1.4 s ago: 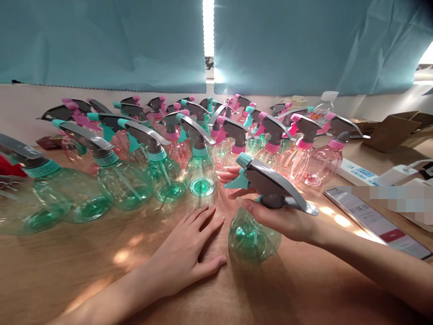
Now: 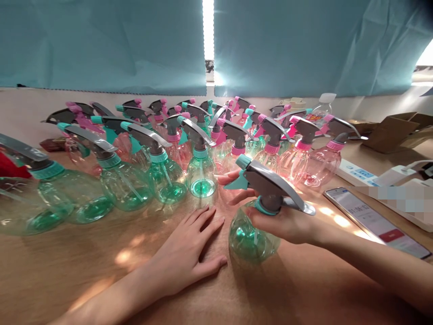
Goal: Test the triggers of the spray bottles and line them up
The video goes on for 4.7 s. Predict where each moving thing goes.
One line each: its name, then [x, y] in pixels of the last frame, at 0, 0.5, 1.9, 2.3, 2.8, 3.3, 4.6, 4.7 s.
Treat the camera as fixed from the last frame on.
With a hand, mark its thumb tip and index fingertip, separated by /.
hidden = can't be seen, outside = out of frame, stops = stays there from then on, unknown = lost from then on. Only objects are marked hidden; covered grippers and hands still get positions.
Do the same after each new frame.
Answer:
right hand: [252, 212]/[222, 178] [252, 207]/[233, 197] [248, 206]/[226, 174] [240, 204]/[228, 199] [242, 205]/[220, 175] [252, 210]/[239, 197] [240, 205]/[215, 177] [240, 204]/[217, 175]

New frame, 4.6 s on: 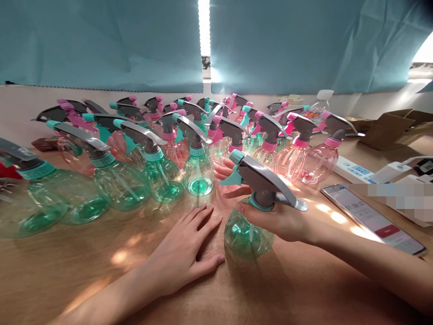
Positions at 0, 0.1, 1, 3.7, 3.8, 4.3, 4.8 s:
green spray bottle with grey and teal trigger head: [252, 213] [252, 213] [251, 214] outside outside outside outside

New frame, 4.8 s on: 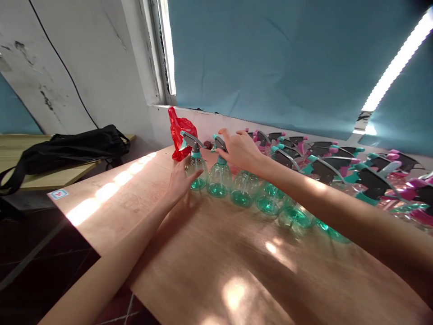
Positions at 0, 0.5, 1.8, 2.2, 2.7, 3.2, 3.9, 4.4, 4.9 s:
green spray bottle with grey and teal trigger head: [219, 170] [218, 172] [322, 265] [399, 294] [422, 297] outside outside outside outside
left hand: [203, 169]/[192, 155] [202, 171]/[188, 156] outside/[359, 248] outside outside/[419, 268] outside/[391, 270] [392, 323]/[387, 268] [385, 322]/[393, 270] [388, 320]/[387, 270]
right hand: [219, 149]/[220, 134] [216, 152]/[214, 139] [392, 313]/[354, 243] outside outside outside outside outside outside

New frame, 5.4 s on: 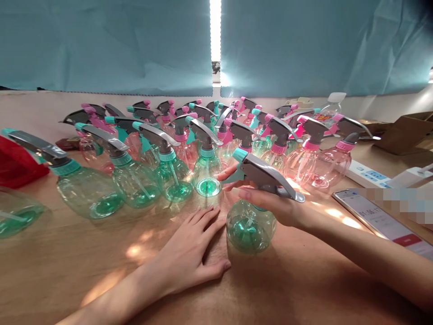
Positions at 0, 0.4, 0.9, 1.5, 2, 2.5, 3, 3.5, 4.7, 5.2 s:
right hand: [234, 193]/[228, 180] [232, 195]/[226, 180] [232, 196]/[225, 182] [238, 191]/[239, 193] [240, 197]/[236, 196] [238, 197]/[225, 182] [239, 199]/[227, 184] [238, 198]/[227, 180] [238, 202]/[222, 172] [239, 199]/[222, 174]

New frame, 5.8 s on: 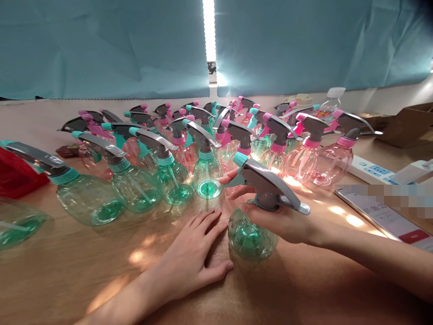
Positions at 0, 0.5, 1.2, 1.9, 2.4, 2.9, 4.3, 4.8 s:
right hand: [247, 206]/[222, 185] [253, 205]/[246, 201] [244, 202]/[217, 182] [241, 201]/[228, 193] [241, 203]/[223, 189] [240, 203]/[221, 184] [248, 207]/[219, 184] [243, 208]/[222, 191]

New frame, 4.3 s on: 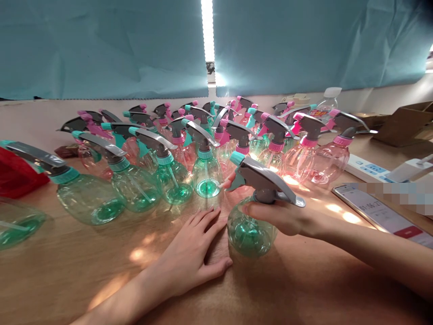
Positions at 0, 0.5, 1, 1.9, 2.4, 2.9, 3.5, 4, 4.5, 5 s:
right hand: [246, 205]/[218, 182] [241, 206]/[221, 188] [242, 207]/[214, 177] [233, 210]/[218, 176] [235, 204]/[219, 193] [237, 204]/[209, 176] [236, 204]/[210, 176] [237, 204]/[222, 187] [235, 203]/[236, 193] [233, 207]/[213, 177]

